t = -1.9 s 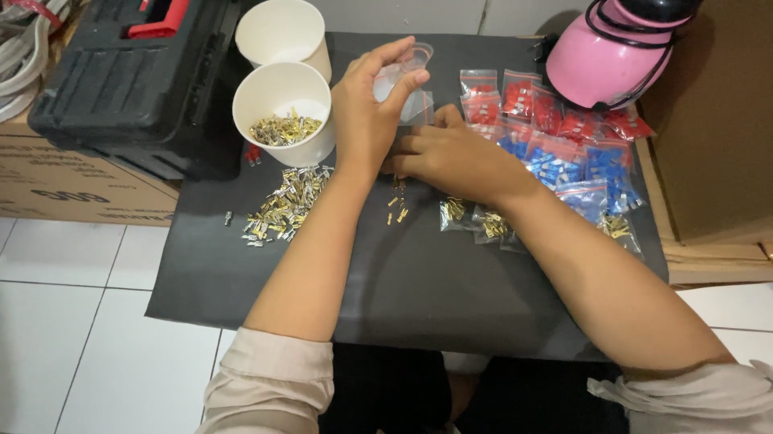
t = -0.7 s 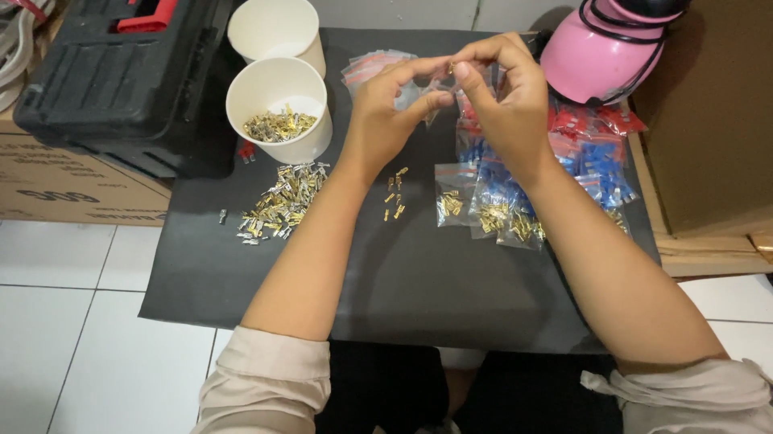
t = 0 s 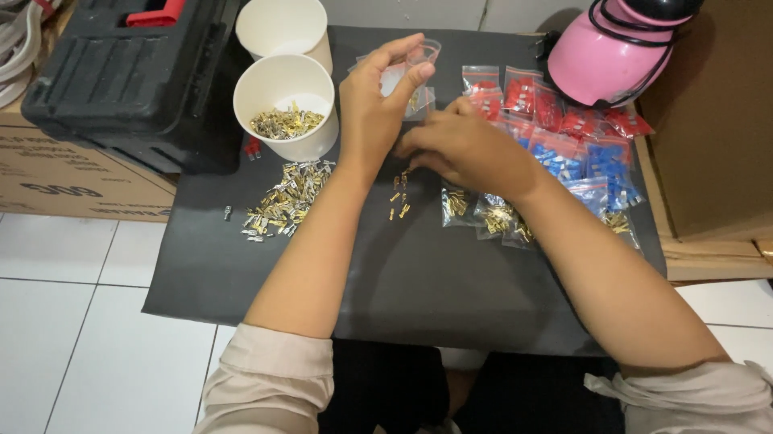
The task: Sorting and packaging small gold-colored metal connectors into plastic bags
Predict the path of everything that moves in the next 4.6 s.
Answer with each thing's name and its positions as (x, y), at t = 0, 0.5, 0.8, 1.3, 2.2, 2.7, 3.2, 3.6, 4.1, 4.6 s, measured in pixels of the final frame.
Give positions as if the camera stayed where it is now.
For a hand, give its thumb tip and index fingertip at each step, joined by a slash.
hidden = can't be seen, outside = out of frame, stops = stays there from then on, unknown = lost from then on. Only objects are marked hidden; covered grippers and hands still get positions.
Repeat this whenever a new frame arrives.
small clear zip bag: (418, 82) (417, 84) (429, 88) (444, 98) (420, 86) (425, 87) (447, 101) (416, 85) (421, 86) (438, 94)
small gold metal connector: (407, 171) (438, 114) (462, 71) hidden hidden hidden hidden hidden hidden hidden
small gold metal connector: (396, 182) (396, 182) (396, 182) (396, 182) (396, 182) (396, 182) (396, 182) (396, 182) (424, 135) (462, 70)
left hand: (428, 68)/(423, 39) (427, 68)/(422, 41) (442, 82)/(440, 52) (459, 97)/(457, 68) (433, 74)/(430, 48) (438, 79)/(437, 48) (464, 100)/(464, 66) (428, 72)/(424, 43) (431, 73)/(427, 46) (449, 91)/(451, 60)
right hand: (409, 161)/(404, 160) (413, 156)/(408, 159) (464, 75)/(472, 66) (475, 63)/(478, 50) (406, 177)/(396, 179) (434, 118)/(430, 120) (478, 63)/(481, 53) (411, 163)/(393, 167) (416, 168)/(383, 179) (466, 69)/(478, 56)

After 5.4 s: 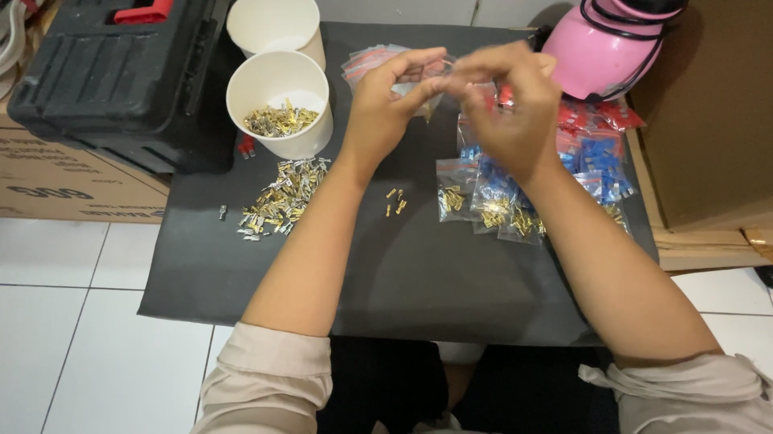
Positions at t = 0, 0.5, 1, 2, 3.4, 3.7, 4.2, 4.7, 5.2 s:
small gold metal connector: (391, 193) (391, 193) (391, 193) (390, 194) hidden (450, 74) hidden hidden hidden
small gold metal connector: (401, 206) (401, 206) (401, 206) (401, 206) (401, 206) (401, 206) (401, 206) (403, 207) (466, 59)
left hand: (444, 81)/(445, 54) (434, 74)/(433, 49) (434, 77)/(433, 50) (437, 79)/(435, 51) (446, 92)/(451, 61) (452, 97)/(452, 69) (438, 83)/(439, 56) (438, 79)/(437, 55) (452, 96)/(453, 64)
right hand: (450, 82)/(455, 73) (401, 190)/(401, 197) (421, 158)/(402, 169) (427, 170)/(396, 183) (460, 76)/(455, 70) (457, 78)/(457, 67) (420, 133)/(424, 128) (404, 205)/(394, 199) (466, 57)/(492, 49)

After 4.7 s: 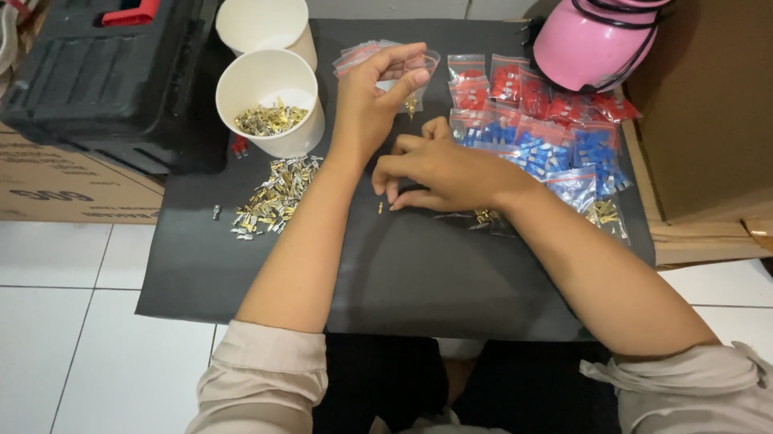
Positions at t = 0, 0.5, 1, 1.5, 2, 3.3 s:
small clear zip bag: (414, 83) (428, 91) (419, 83) (418, 84) (415, 83) (410, 73)
small gold metal connector: (394, 204) (451, 53) hidden hidden hidden hidden
left hand: (426, 74)/(425, 49) (440, 91)/(441, 59) (429, 80)/(431, 53) (429, 76)/(430, 51) (427, 76)/(427, 51) (394, 46)/(408, 18)
right hand: (394, 202)/(384, 196) (450, 51)/(475, 42) (405, 126)/(412, 129) (387, 206)/(388, 213) (397, 188)/(392, 197) (431, 90)/(454, 45)

